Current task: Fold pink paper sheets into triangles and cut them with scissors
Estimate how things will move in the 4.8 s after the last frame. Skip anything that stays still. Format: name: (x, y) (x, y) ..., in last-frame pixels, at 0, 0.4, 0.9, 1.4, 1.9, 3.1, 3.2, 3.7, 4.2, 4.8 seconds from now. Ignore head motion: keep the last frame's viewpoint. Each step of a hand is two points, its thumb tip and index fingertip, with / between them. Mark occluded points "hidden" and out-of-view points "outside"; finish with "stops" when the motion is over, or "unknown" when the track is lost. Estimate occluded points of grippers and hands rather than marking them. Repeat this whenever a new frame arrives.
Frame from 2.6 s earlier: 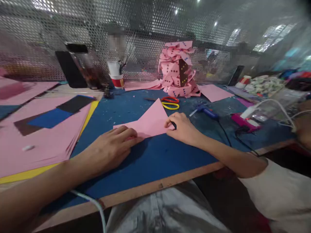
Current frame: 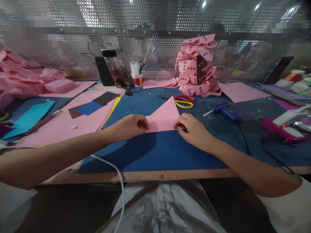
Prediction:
folded pink paper sheet: (163, 120) (162, 120) (161, 120) (160, 121) (159, 120) (163, 114) (163, 112) (163, 112) (157, 118) (159, 119)
left hand: (143, 130)/(147, 130) (139, 131)/(143, 130) (137, 131)/(141, 130) (133, 132)/(137, 130) (130, 132)/(135, 130) (143, 128)/(144, 130) (144, 129)/(144, 130) (143, 129)/(144, 130) stops
right hand: (181, 128)/(176, 129) (181, 127)/(176, 129) (181, 127)/(176, 129) (181, 128)/(176, 129) (180, 127)/(176, 129) (153, 129)/(152, 129) (152, 130)/(152, 129) (153, 131)/(152, 129) (162, 130)/(159, 128) (178, 128)/(174, 127)

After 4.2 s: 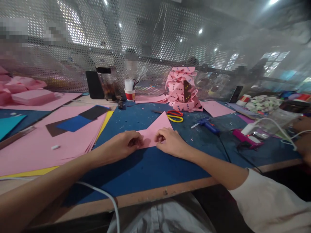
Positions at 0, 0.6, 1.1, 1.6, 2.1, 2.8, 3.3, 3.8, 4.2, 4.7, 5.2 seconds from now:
left hand: (139, 145)/(142, 145) (140, 146)/(142, 147) (140, 146)/(145, 146) (133, 146)/(138, 150) (128, 147)/(132, 151) (133, 144)/(137, 145) (128, 140)/(134, 135) stops
right hand: (159, 144)/(156, 142) (173, 141)/(170, 140) (179, 140)/(175, 139) (180, 139)/(175, 138) (180, 140)/(175, 139) (160, 138)/(158, 138) (137, 146)/(137, 143) (133, 147)/(137, 144) (126, 148)/(132, 140) (132, 148)/(134, 142) (143, 147)/(142, 140)

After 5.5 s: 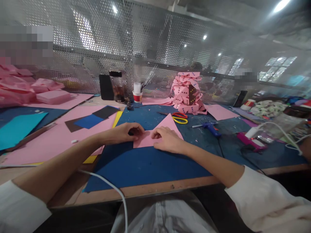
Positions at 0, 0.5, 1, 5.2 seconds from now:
folded pink paper sheet: (159, 128) (158, 134) (161, 135) (161, 119)
left hand: (136, 138)/(143, 134) (139, 138)/(143, 134) (140, 138)/(142, 135) (153, 114)/(158, 113)
right hand: (155, 144)/(153, 139) (168, 142)/(165, 138) (183, 139)/(179, 136) unknown

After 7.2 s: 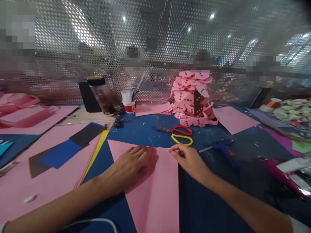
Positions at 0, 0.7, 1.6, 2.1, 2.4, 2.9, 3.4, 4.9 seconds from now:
left hand: (149, 164)/(159, 158) (150, 166)/(159, 158) (150, 166)/(158, 158) (150, 166)/(157, 158) (150, 166)/(158, 157) (149, 168)/(159, 158) (149, 169)/(159, 159) (149, 172)/(160, 158)
right hand: (172, 152)/(169, 153) (175, 156)/(169, 156) (174, 155)/(169, 154) (175, 157)/(169, 156) (175, 156)/(170, 156) (173, 155)/(171, 154) (175, 159)/(170, 159) (176, 161)/(169, 161)

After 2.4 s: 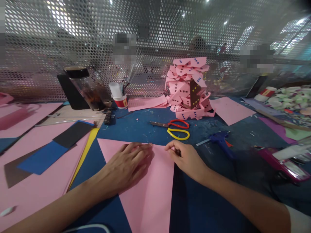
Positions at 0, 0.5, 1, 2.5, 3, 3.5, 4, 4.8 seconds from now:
right hand: (171, 151)/(166, 152) (169, 151)/(167, 150) (172, 155)/(166, 155) (173, 157)/(165, 158) (170, 154)/(164, 154) (170, 156)/(164, 155) (170, 157)/(164, 156) (171, 165)/(155, 155)

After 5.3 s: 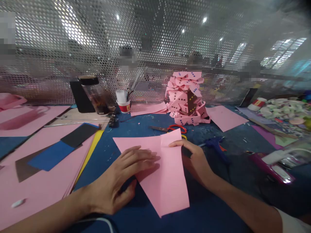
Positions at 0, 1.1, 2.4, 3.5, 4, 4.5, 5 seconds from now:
folded pink paper sheet: (159, 172) (151, 150) (152, 162) (140, 182) (147, 181) (141, 179) (141, 178)
left hand: (135, 180)/(159, 166) (123, 152)/(128, 141) (165, 130)/(175, 146) (163, 156)/(162, 156) (149, 174)/(150, 170) (134, 167)/(138, 158) (138, 158)/(151, 155)
right hand: (175, 149)/(171, 146) (177, 153)/(176, 153) (167, 176)/(171, 174) (190, 131)/(176, 132) (176, 144)/(174, 145) (173, 148)/(171, 148) (163, 142)/(161, 145)

